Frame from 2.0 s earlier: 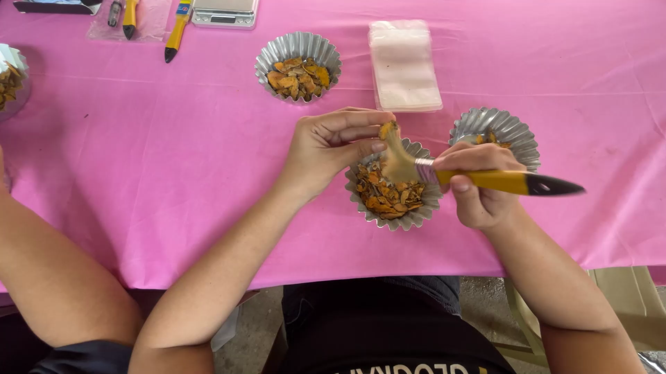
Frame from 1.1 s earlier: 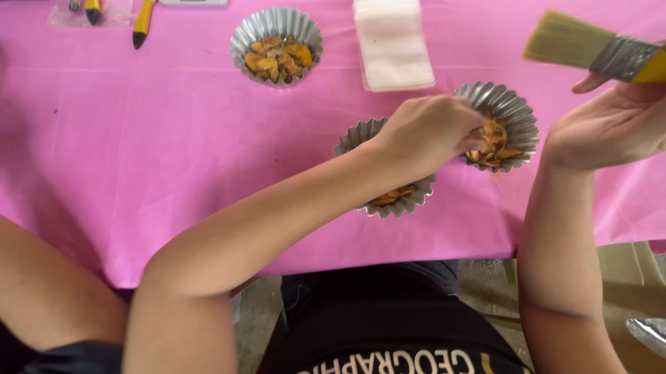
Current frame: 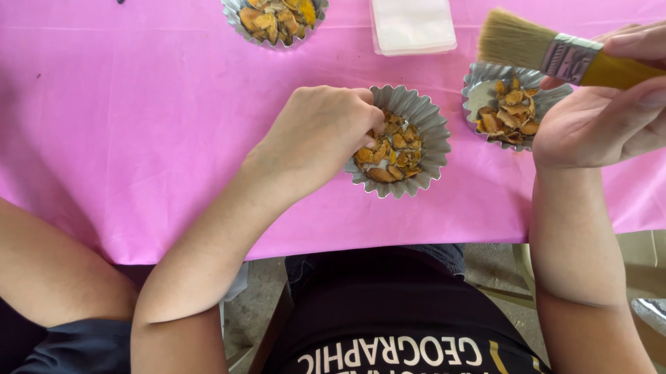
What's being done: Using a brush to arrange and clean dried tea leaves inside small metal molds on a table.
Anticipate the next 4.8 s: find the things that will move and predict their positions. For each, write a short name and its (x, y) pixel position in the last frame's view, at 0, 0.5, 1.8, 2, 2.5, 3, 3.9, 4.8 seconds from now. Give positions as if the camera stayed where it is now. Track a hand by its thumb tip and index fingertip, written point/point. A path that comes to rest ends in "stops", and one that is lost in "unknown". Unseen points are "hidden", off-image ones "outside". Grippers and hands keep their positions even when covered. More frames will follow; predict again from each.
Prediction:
yellow-handled paintbrush: (614, 71) (547, 88) (489, 168) (491, 162) (482, 153) (481, 165) (503, 114) (510, 151)
small dried orange-brown slice: hidden hidden (379, 99) (379, 95) (389, 106) (386, 114) (380, 127) (385, 141)
left hand: (362, 139)/(362, 143) (366, 156)/(358, 169) (376, 111)/(381, 71) (370, 102)/(382, 82) (388, 125)/(392, 95) (395, 159)/(402, 139) (380, 145)/(383, 114) (382, 157)/(385, 123)
right hand: outside/(615, 49) (591, 96)/(532, 76) (489, 187)/(485, 175) (493, 175)/(487, 164) (505, 185)/(480, 151) (483, 198)/(471, 162) (502, 118)/(471, 103) (507, 168)/(479, 129)

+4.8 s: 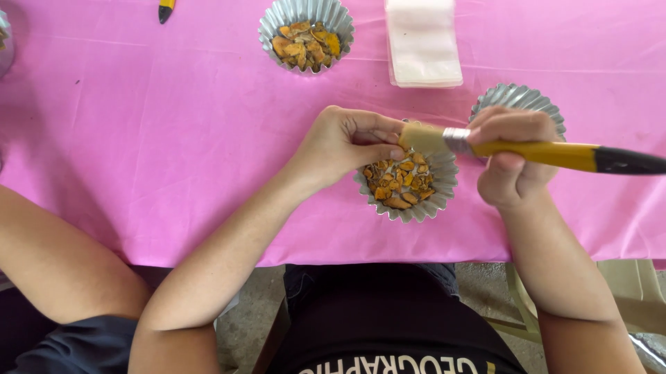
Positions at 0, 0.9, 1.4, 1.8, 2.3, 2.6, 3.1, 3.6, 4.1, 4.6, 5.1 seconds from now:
yellow-handled paintbrush: (515, 150) (514, 152) (555, 106) (525, 123) (478, 132) (467, 134) (502, 157) (471, 121) (508, 141) (482, 105) (519, 119)
small dried orange-brown slice: (404, 142) (404, 143) (411, 141) (396, 124) (397, 129) (397, 132) (397, 137) (401, 153) (401, 152) (401, 147) (397, 139)
left hand: (400, 156)/(405, 127) (402, 156)/(401, 99) (403, 145)/(404, 143) (389, 137)/(402, 112) (397, 143)/(387, 92) (391, 144)/(382, 88) (394, 151)/(388, 86) (397, 166)/(405, 113) (396, 161)/(403, 117) (403, 161)/(407, 124) (396, 146)/(405, 126)
right hand: (513, 162)/(488, 133) (495, 138)/(482, 134) (593, 104)/(547, 87) (516, 125)/(488, 108) (468, 142)/(450, 117) (453, 148)/(439, 121) (491, 177)/(458, 141) (461, 126)/(439, 115) (501, 148)/(464, 131) (468, 105)/(453, 103) (506, 122)/(480, 97)

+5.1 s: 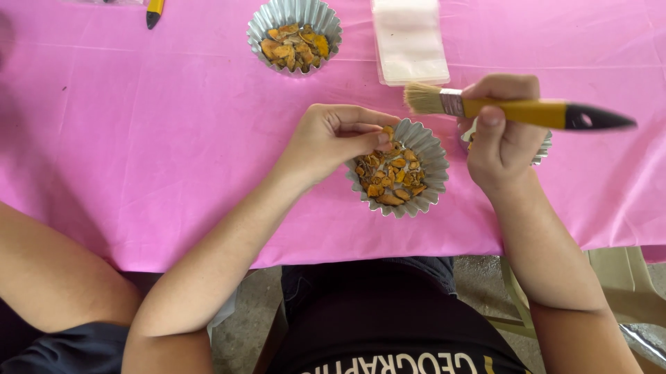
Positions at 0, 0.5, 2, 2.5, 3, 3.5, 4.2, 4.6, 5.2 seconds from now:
yellow-handled paintbrush: (505, 109) (437, 142) (449, 151) (445, 154) (488, 122) (415, 116) (440, 99) (457, 91) (440, 93)
small dried orange-brown slice: (387, 133) (371, 107) (381, 117) (382, 117) (391, 115) (395, 117) (403, 122) (394, 113) (403, 116)
left hand: (387, 140)/(395, 120) (367, 110)/(374, 99) (380, 118)/(385, 78) (378, 121)/(383, 82) (386, 111)/(391, 84) (389, 119)/(396, 111) (390, 119)/(397, 113) (389, 115)/(397, 100) (394, 124)/(401, 115)
right hand: (492, 112)/(466, 90) (424, 152)/(413, 133) (432, 162)/(419, 143) (432, 163)/(416, 148) (471, 114)/(449, 114) (409, 125)/(404, 130) (415, 124)/(436, 107) (436, 96)/(445, 91) (412, 113)/(423, 106)

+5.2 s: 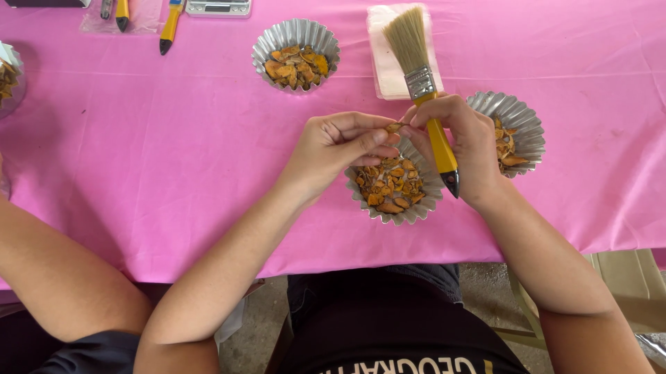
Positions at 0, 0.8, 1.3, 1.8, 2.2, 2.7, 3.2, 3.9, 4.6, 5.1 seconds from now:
yellow-handled paintbrush: (428, 106) (429, 104) (453, 132) (477, 146) (473, 154) (482, 102) (463, 104) (624, 62) (575, 93) (516, 121)
small dried orange-brown slice: (393, 128) (390, 134) (377, 131) (380, 138) (381, 142) (393, 156) (408, 174) hidden hidden hidden
left hand: (384, 135)/(392, 127) (382, 141)/(385, 135) (371, 133)/(375, 130) (373, 143)/(376, 139) (379, 142)/(383, 137) (411, 177)/(416, 178) (413, 191)/(418, 190) (402, 143)/(413, 147) (365, 144)/(361, 159) (356, 156)/(357, 166)
right hand: (402, 125)/(412, 119) (419, 113)/(415, 111) (435, 137)/(423, 132) (456, 147)/(435, 143) (448, 151)/(430, 153) (487, 77)/(466, 110) (454, 90)/(442, 119) (664, 41)/(609, 50) (583, 84)/(549, 72) (510, 117)/(491, 103)

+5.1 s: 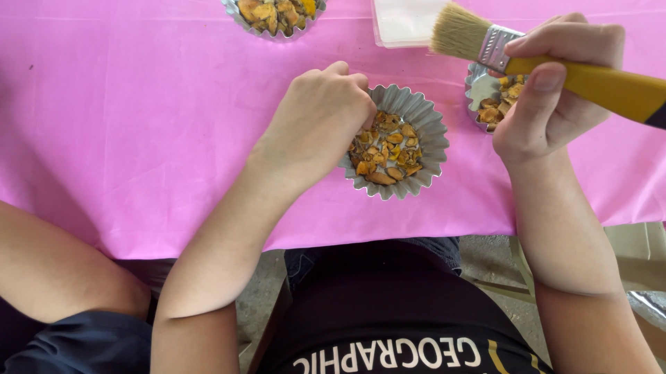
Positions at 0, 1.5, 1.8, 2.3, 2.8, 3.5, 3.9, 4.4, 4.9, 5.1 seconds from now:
yellow-handled paintbrush: (557, 75) (511, 103) (468, 135) (470, 127) (462, 129) (475, 110) (471, 116) (506, 99) (517, 78) (504, 101)
dried bright orange slice: hidden (389, 85) (385, 76) (385, 82) (385, 85) (390, 87) (389, 86) (393, 93) (398, 101) (391, 88)
left hand: (350, 118)/(352, 130) (385, 77)/(385, 80) (383, 64)/(379, 74) (378, 75)/(379, 76) (378, 80)/(381, 80) (383, 84)/(384, 85) (385, 83)/(386, 82) (386, 82)/(388, 85) (391, 94)/(394, 95) (386, 84)/(390, 85)
right hand: (552, 69)/(523, 49) (490, 93)/(481, 71) (439, 132)/(427, 123) (447, 128)/(421, 118) (437, 131)/(420, 124) (454, 116)/(420, 107) (435, 122)/(417, 107) (483, 108)/(464, 78) (494, 80)/(460, 56) (481, 108)/(452, 90)

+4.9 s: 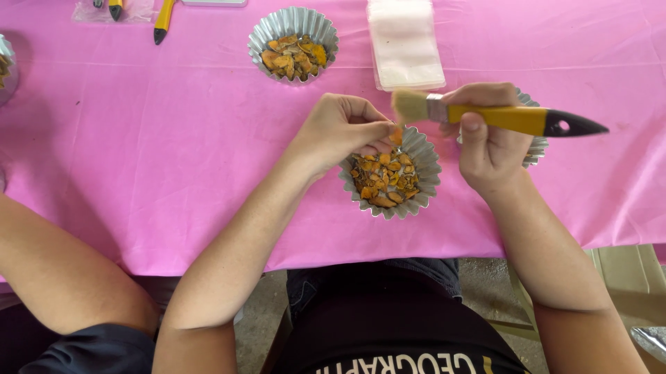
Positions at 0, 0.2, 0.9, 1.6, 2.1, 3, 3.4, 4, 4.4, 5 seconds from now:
yellow-handled paintbrush: (489, 115) (482, 134) (471, 143) (443, 98) (440, 94) (485, 91) (448, 114) (436, 115) (442, 130) (458, 126)
dried bright orange slice: (395, 134) (389, 123) (390, 120) (400, 121) (404, 107) (372, 86) (369, 94) (369, 99) (374, 110) (386, 128)
left hand: (389, 128)/(392, 129) (385, 120)/(388, 121) (385, 117)/(388, 117) (393, 117)/(398, 105) (402, 115)/(407, 104) (367, 98)/(367, 89) (369, 90)/(371, 77) (374, 98)/(369, 73) (382, 104)/(375, 79) (380, 128)/(387, 87)
right hand: (470, 116)/(444, 99) (463, 139)/(440, 125) (450, 145)/(425, 138) (417, 112)/(423, 107) (417, 105)/(421, 101) (476, 91)/(475, 78) (440, 116)/(433, 104) (428, 116)/(424, 107) (432, 131)/(424, 120) (439, 132)/(429, 120)

